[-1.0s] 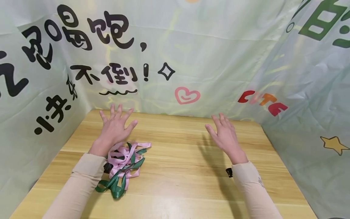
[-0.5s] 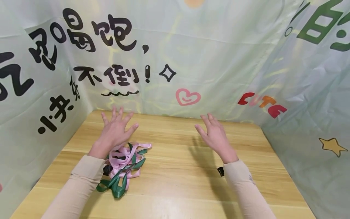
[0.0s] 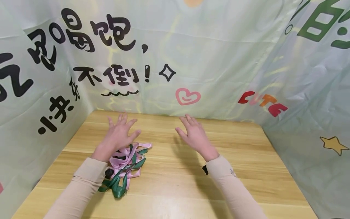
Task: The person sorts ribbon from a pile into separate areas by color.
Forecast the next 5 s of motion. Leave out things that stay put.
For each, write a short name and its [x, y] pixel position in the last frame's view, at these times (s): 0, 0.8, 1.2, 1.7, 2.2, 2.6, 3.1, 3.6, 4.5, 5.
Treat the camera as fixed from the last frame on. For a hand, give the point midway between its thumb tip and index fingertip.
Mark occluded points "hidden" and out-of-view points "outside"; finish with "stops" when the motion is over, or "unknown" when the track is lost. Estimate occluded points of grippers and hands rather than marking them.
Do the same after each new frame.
pink ribbon: [139, 145] [139, 145] [139, 145] [146, 146] [145, 145] [143, 144] [144, 140] [147, 137] [147, 132] [150, 129]
left hand: [140, 125] [143, 139] [145, 142] [145, 146] [146, 145] [148, 144] [146, 142] [142, 138] [138, 133] [136, 131]
right hand: [181, 123] [161, 134] [155, 138] [153, 144] [150, 146] [151, 145] [153, 143] [161, 138] [167, 132] [174, 128]

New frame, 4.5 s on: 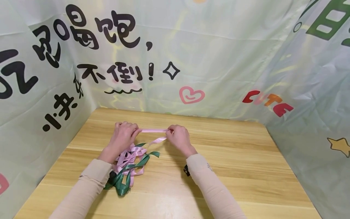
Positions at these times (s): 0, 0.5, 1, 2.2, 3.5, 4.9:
pink ribbon: [152, 131] [155, 128] [156, 127] [169, 123] [179, 121] [179, 126]
left hand: [141, 132] [139, 130] [140, 127] [136, 125] [133, 119] [135, 121]
right hand: [170, 131] [177, 127] [179, 128] [207, 123] [230, 123] [229, 125]

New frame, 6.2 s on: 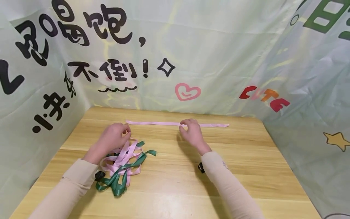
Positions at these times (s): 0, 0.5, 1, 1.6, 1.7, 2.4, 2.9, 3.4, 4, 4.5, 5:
pink ribbon: hidden [131, 155] [137, 152] [137, 154] [136, 154] [138, 148] [139, 144] [140, 143] [144, 135] [148, 133] [152, 133]
left hand: [132, 136] [137, 149] [138, 157] [136, 159] [136, 157] [134, 150] [127, 149] [119, 147] [113, 140] [109, 136] [105, 137]
right hand: [183, 125] [161, 137] [145, 148] [139, 155] [139, 155] [147, 152] [155, 144] [164, 144] [178, 135] [190, 132] [200, 132]

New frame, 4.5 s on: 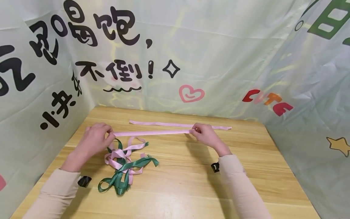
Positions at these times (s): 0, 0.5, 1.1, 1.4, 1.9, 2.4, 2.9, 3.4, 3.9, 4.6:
pink ribbon: [152, 133] [155, 133] [160, 132] [161, 130] [162, 128] [162, 129] [162, 130] [165, 129] [170, 128] [176, 129]
left hand: [114, 135] [109, 136] [108, 135] [111, 132] [113, 129] [112, 128] [114, 128] [114, 127] [115, 126] [122, 127]
right hand: [194, 133] [204, 133] [214, 131] [216, 130] [217, 130] [216, 130] [216, 130] [221, 131] [229, 132] [232, 133]

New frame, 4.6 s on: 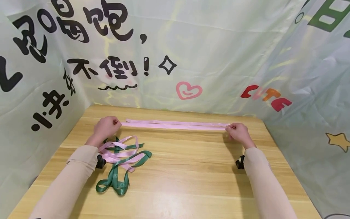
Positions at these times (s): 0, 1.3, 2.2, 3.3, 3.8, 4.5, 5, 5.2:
pink ribbon: [130, 138] [130, 138] [130, 138] [134, 138] [140, 140] [147, 135] [150, 131] [151, 130]
left hand: [119, 126] [126, 124] [129, 134] [130, 142] [138, 142] [141, 139] [139, 136] [137, 134]
right hand: [230, 130] [230, 126] [203, 124] [159, 134] [148, 139] [153, 136] [163, 131] [168, 129]

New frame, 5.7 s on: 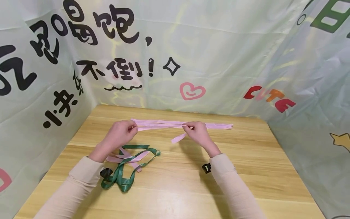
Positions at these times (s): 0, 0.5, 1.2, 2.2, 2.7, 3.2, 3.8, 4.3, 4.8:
pink ribbon: [159, 128] [165, 127] [167, 127] [168, 127] [170, 126] [169, 127] [171, 128] [177, 126] [177, 128]
green ribbon: [133, 175] [140, 174] [146, 167] [164, 160] [190, 159] [199, 160] [202, 158] stops
left hand: [139, 130] [140, 131] [136, 133] [121, 128] [117, 126] [117, 126] [120, 125] [126, 124] [125, 128]
right hand: [185, 126] [196, 124] [203, 121] [220, 123] [226, 126] [225, 128] [229, 133] [234, 130] [233, 134]

